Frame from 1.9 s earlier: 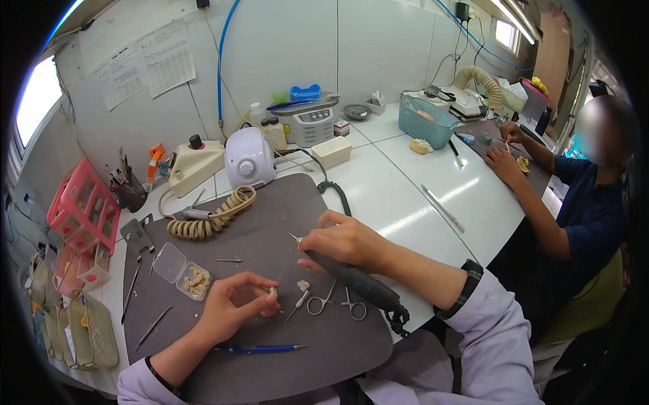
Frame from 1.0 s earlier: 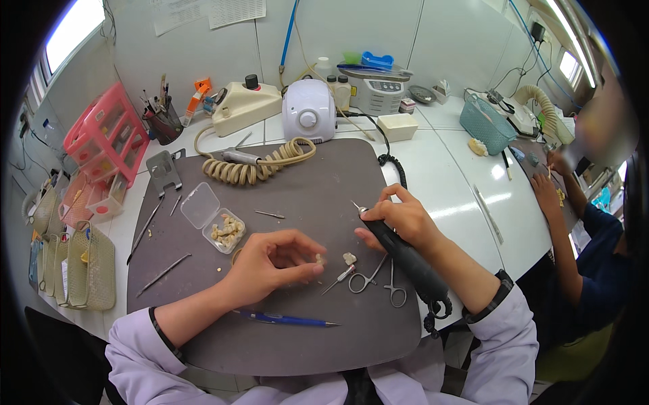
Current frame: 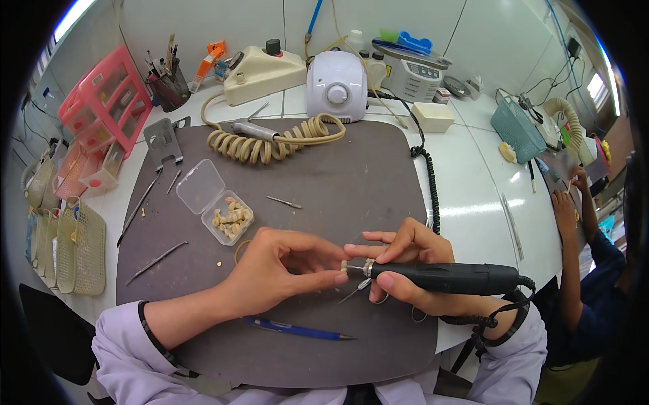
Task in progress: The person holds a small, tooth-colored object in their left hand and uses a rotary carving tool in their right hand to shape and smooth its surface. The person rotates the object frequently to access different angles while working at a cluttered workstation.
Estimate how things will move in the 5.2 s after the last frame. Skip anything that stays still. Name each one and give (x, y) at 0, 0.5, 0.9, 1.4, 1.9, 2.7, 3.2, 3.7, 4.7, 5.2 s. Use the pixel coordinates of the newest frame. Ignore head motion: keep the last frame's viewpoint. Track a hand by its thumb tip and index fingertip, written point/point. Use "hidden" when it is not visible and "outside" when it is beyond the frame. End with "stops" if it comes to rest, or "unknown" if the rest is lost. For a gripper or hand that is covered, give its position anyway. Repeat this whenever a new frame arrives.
black rotary carving handpiece: (441, 277) (439, 286) (439, 289) (441, 292) (440, 293) (442, 297) (444, 296) (445, 295) (441, 298) (441, 302)
right hand: (380, 281)/(386, 260) (373, 289)/(381, 265) (371, 291)/(380, 266) (371, 295)/(380, 269) (373, 295)/(382, 271) (374, 295)/(384, 271) (376, 295)/(385, 271) (376, 295)/(386, 271) (372, 301)/(383, 274) (372, 306)/(380, 281)

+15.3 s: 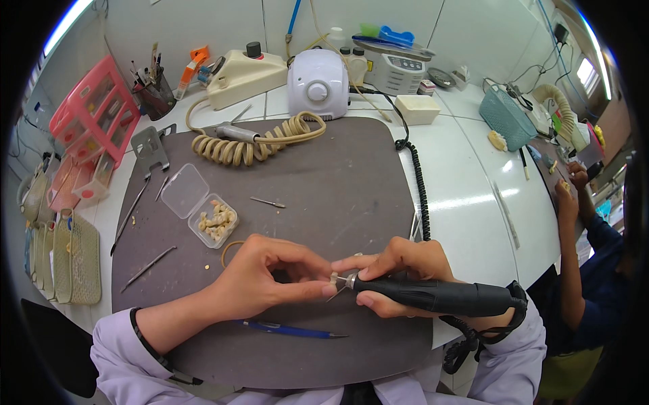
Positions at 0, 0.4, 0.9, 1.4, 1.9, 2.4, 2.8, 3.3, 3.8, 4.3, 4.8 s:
small tooth-colored dental piece: (334, 278) (334, 278) (333, 279) (333, 278) (332, 276) (330, 271) (326, 267) (327, 261) (329, 263) (327, 259) (324, 253)
black rotary carving handpiece: (432, 295) (434, 294) (434, 292) (435, 291) (436, 289) (439, 287) (438, 288) (436, 287) (431, 292) (436, 288) (444, 281)
left hand: (328, 293)/(327, 279) (328, 293)/(329, 277) (326, 295)/(325, 282) (325, 293)/(324, 281) (324, 291)/(326, 278) (324, 287)/(326, 271) (324, 281)/(326, 266) (323, 276)/(328, 261) (326, 278)/(327, 264) (322, 265)/(328, 260) (319, 258)/(325, 249)
right hand: (364, 304)/(370, 277) (365, 303)/(371, 275) (365, 303)/(372, 275) (368, 302)/(372, 275) (367, 304)/(372, 277) (371, 295)/(378, 269) (372, 290)/(381, 267) (369, 291)/(378, 266) (364, 300)/(367, 272) (368, 297)/(374, 268) (375, 290)/(385, 260)

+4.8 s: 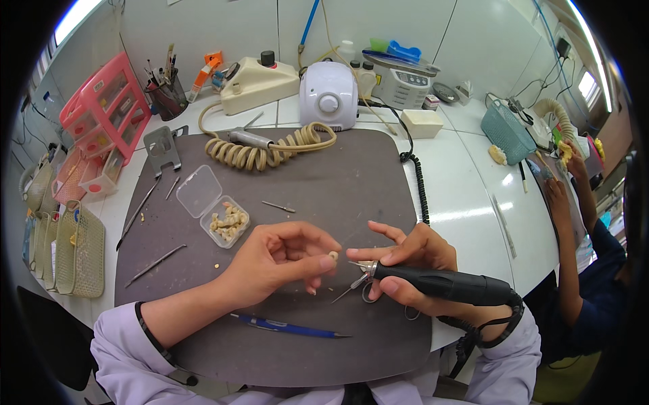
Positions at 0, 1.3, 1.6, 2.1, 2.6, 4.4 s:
small tooth-colored dental piece: (333, 256) (341, 278) (341, 279) (341, 280) (341, 284) hidden
left hand: (328, 260)/(333, 252) (334, 279)/(342, 271) (335, 280)/(342, 272) stops
right hand: (380, 291)/(390, 263) (373, 305)/(379, 279) (375, 301)/(378, 279) (376, 305)/(379, 280) stops

